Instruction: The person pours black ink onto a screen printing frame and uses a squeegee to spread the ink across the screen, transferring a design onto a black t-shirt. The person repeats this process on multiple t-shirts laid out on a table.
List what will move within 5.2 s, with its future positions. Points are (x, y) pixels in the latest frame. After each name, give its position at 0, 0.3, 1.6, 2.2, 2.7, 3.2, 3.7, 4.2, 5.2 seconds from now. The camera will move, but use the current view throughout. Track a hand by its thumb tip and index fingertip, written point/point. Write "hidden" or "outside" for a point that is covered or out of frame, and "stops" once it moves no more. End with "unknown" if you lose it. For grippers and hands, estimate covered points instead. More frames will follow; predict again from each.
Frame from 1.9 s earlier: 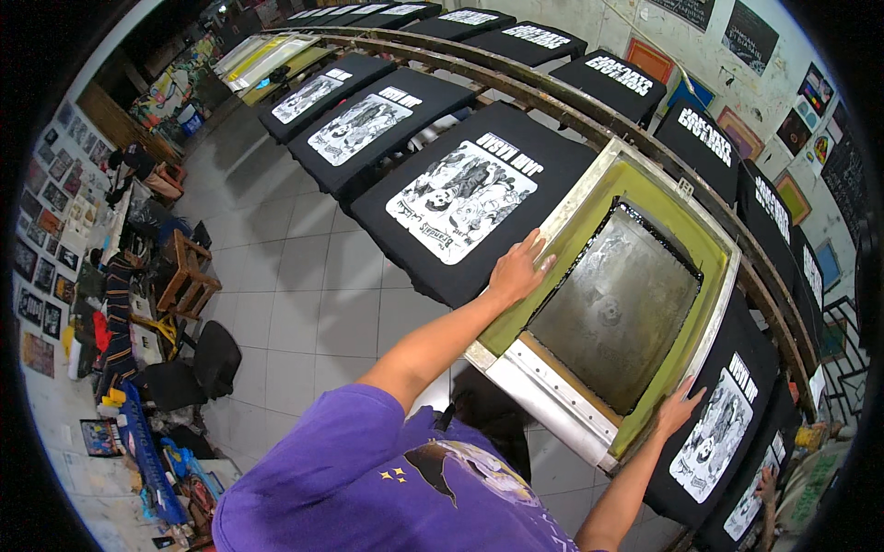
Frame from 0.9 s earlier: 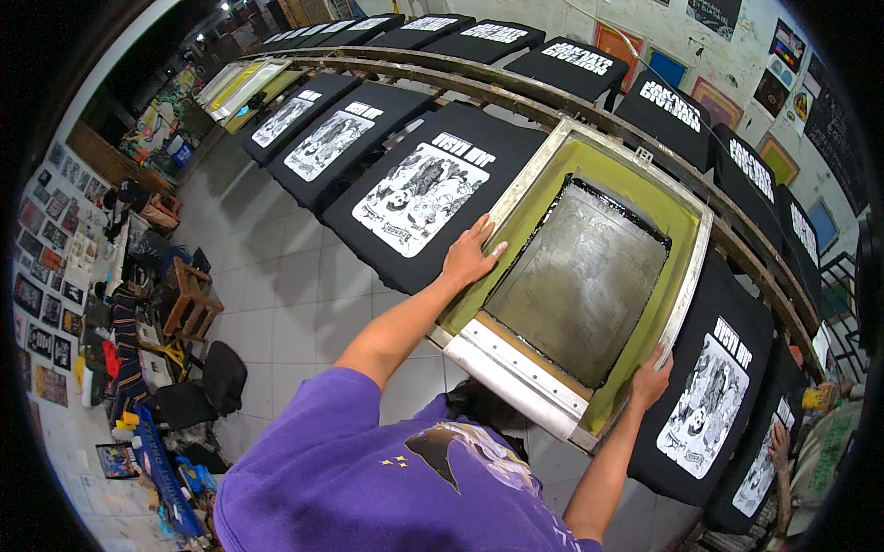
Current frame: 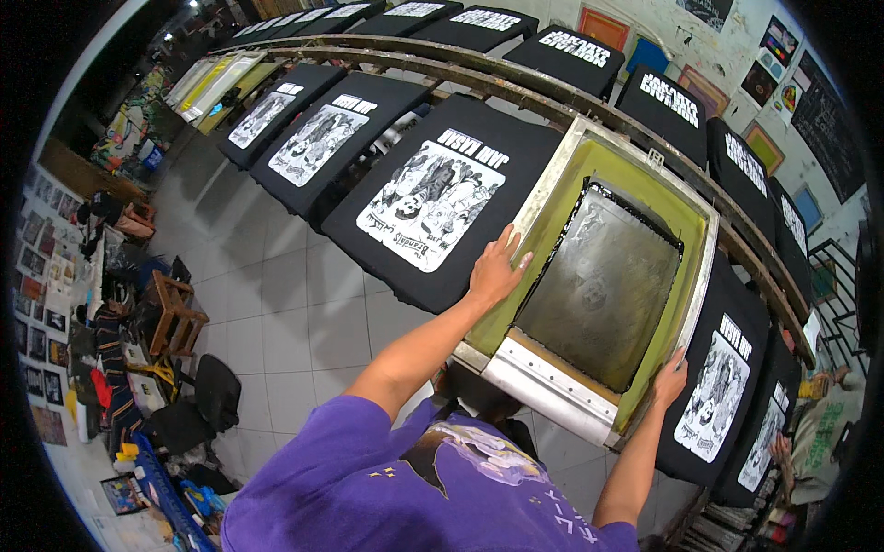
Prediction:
aluminium screen printing frame with yellow-green mesh: (599, 283) (601, 284) (605, 283) (604, 285) (599, 288) (601, 286) (615, 296) (690, 397) (699, 394)
squeegee with metal handle: (552, 386) (552, 386) (552, 386) (552, 386) (552, 391) (552, 390) (561, 415) (637, 501) (663, 489)
left hand: (528, 257)/(517, 236) (532, 261)/(521, 238) (533, 263)/(523, 237) (532, 263)/(520, 237) (515, 248)/(497, 228) (512, 242)/(492, 222) (513, 234)/(491, 214) (618, 361)/(605, 338) (646, 372)/(635, 352)
right hand: (682, 347)/(682, 356) (692, 358)/(684, 367) (692, 361)/(681, 377) (690, 365)/(678, 378) (679, 355)/(676, 361) (672, 349)/(672, 354) (684, 371)/(684, 373) (736, 453)/(728, 456) (742, 441)/(735, 442)

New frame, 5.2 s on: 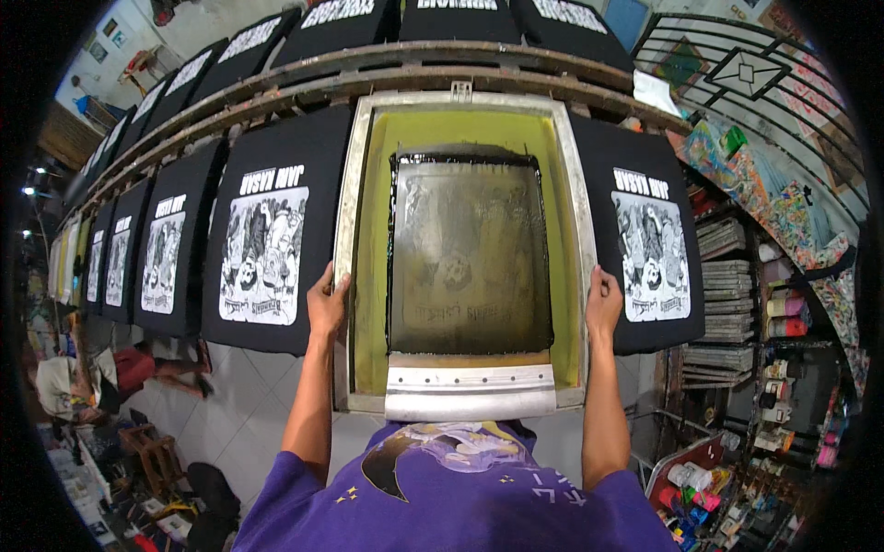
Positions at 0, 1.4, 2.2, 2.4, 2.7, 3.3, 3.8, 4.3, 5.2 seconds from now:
squeegee with metal handle: (470, 389) (471, 368) (475, 329) (468, 209) (455, 133) (435, 246) (484, 245) (480, 142) (460, 268)
left hand: (347, 276)/(334, 263) (416, 382)/(428, 348) (400, 340)/(416, 312) (406, 220)/(412, 199) (412, 148)/(406, 131) (417, 312)/(396, 290) (470, 316)/(449, 296) (429, 154)/(426, 138) (424, 214)/(443, 212)
right hand: (595, 269)/(596, 274) (535, 381)/(526, 356) (549, 336)/(537, 314) (539, 219)/(528, 203) (522, 140)/(509, 127) (472, 186)/(465, 193) (514, 178)/(499, 182) (537, 154)/(529, 139) (487, 329)/(500, 318)

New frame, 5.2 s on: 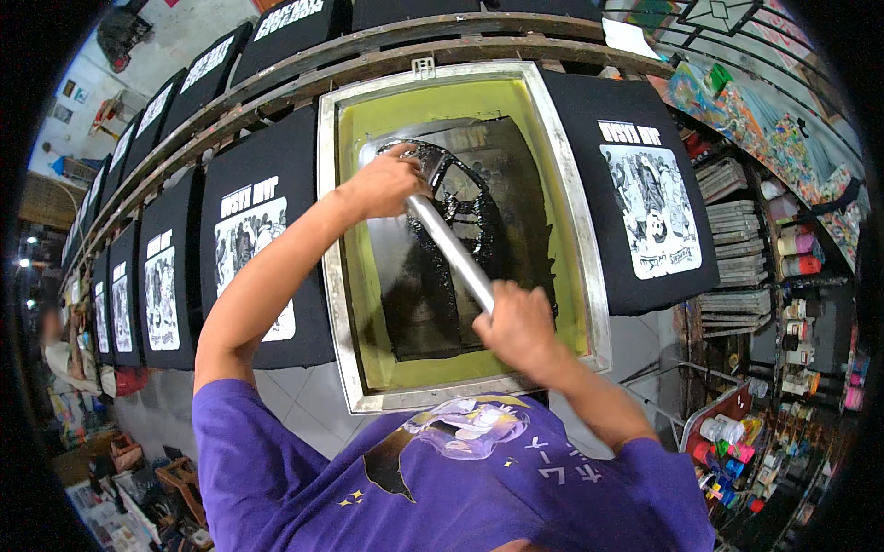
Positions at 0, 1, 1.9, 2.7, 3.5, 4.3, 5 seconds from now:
squeegee with metal handle: (450, 251) (456, 208) (478, 367) (440, 126) (476, 374) (431, 118) (475, 375)
left hand: (403, 202)/(423, 196) (387, 224)/(397, 205) (422, 380)/(428, 362) (377, 148)/(378, 130) (420, 388)/(428, 371) (369, 145)/(365, 131) (416, 409)/(426, 374)
right hand: (488, 311)/(500, 297) (524, 212)/(515, 197) (548, 365)/(534, 345) (507, 129)/(496, 117) (544, 371)/(531, 352) (502, 121)/(491, 108) (541, 392)/(524, 361)

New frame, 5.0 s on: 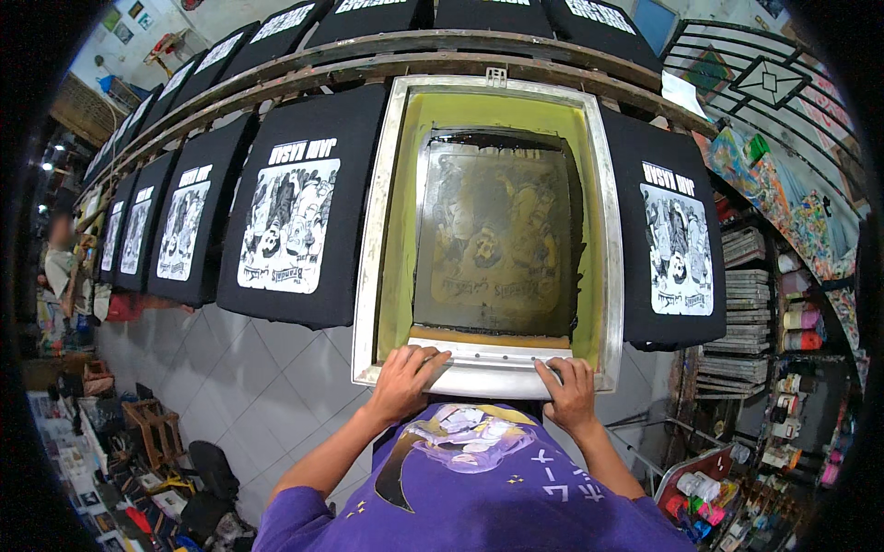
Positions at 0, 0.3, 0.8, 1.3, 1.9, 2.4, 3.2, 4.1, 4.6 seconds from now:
aluminium screen printing frame with yellow-green mesh: (495, 237) (495, 237) (491, 235) (493, 235) (544, 254) (609, 275) (625, 244) (634, 253) (637, 256)
squeegee with metal handle: (489, 367) (487, 366) (498, 361) (496, 365) (536, 394) (597, 385) (632, 340) (626, 342) (626, 347)
left hand: (424, 389)/(445, 353) (388, 370)/(365, 339) (363, 327)/(363, 336) (363, 303)/(357, 302) (413, 332)/(394, 321) (513, 334)/(498, 327) (563, 306)/(544, 300) (550, 305)/(529, 302) (585, 321)/(575, 312)
right hand: (549, 398)/(541, 362) (581, 383)/(600, 351) (626, 313)/(634, 319) (636, 272)/(628, 275) (676, 317)/(671, 319) (694, 321)/(686, 324) (707, 277)/(702, 283) (685, 297)/(696, 286) (650, 371)/(654, 350)

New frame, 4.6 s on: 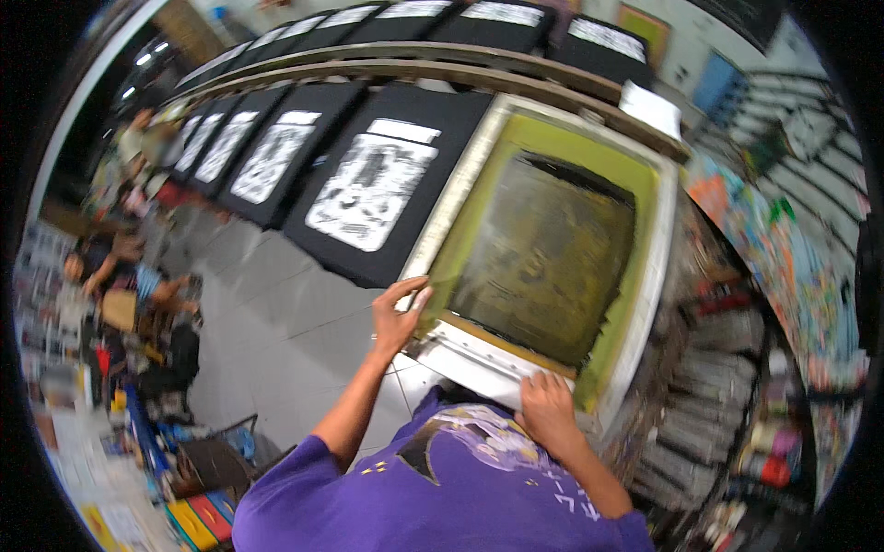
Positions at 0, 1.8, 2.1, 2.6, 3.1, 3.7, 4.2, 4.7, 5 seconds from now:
squeegee with metal handle: (493, 366) (511, 372) (566, 240) (581, 158) (580, 180) (504, 364) (497, 376) (557, 241) (581, 166)
left hand: (430, 296)/(424, 283) (444, 348)/(469, 330) (501, 223)/(514, 208) (536, 148)/(538, 137) (538, 173)/(536, 155) (451, 350)/(473, 336) (444, 359)/(463, 345) (503, 230)/(522, 217) (531, 162)/(534, 148)
right hand: (518, 415)/(531, 389) (572, 405)/(569, 381) (612, 273)/(616, 254) (627, 183)/(626, 171) (621, 212)/(624, 199) (568, 395)/(565, 380) (557, 407)/(555, 391) (613, 270)/(608, 253) (632, 200)/(630, 185)

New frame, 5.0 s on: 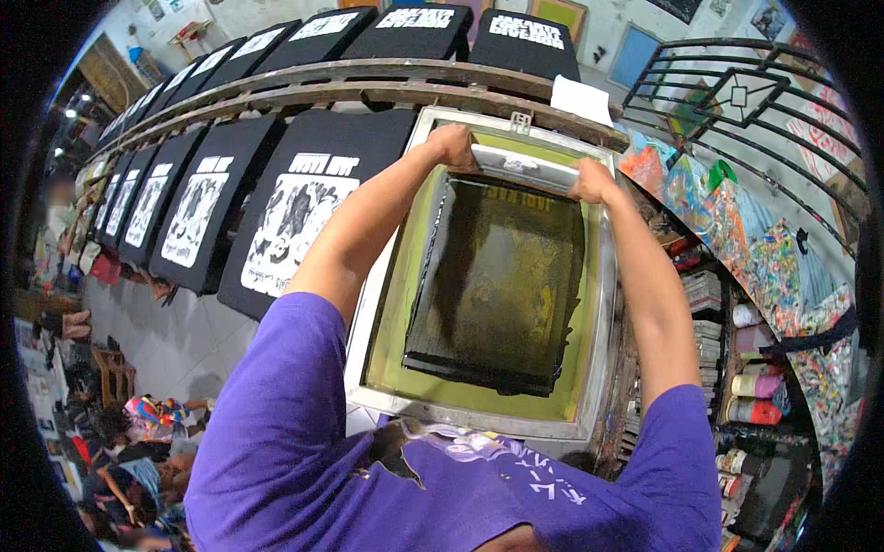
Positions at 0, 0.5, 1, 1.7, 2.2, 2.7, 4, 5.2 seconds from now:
aluminium screen printing frame with yellow-green mesh: (495, 280) (495, 280) (495, 280) (495, 280) (495, 280) (495, 280) (495, 280) (492, 248)
squeegee with metal handle: (521, 167) (482, 406) (481, 358) (515, 147) (471, 389) (493, 269) (439, 402) (475, 370)
left hand: (469, 171)/(469, 155) (421, 409)/(442, 384) (425, 356)/(437, 339) (458, 145)/(457, 130) (410, 395)/(427, 369) (434, 270)/(452, 252) (413, 409)/(394, 359) (366, 295)/(356, 310)
right hand: (576, 193)/(572, 177) (543, 428)/(541, 400) (549, 380)/(542, 363) (576, 180)/(572, 166) (538, 415)/(533, 386) (560, 290)/(549, 270) (548, 391)/(562, 372) (599, 287)/(610, 281)

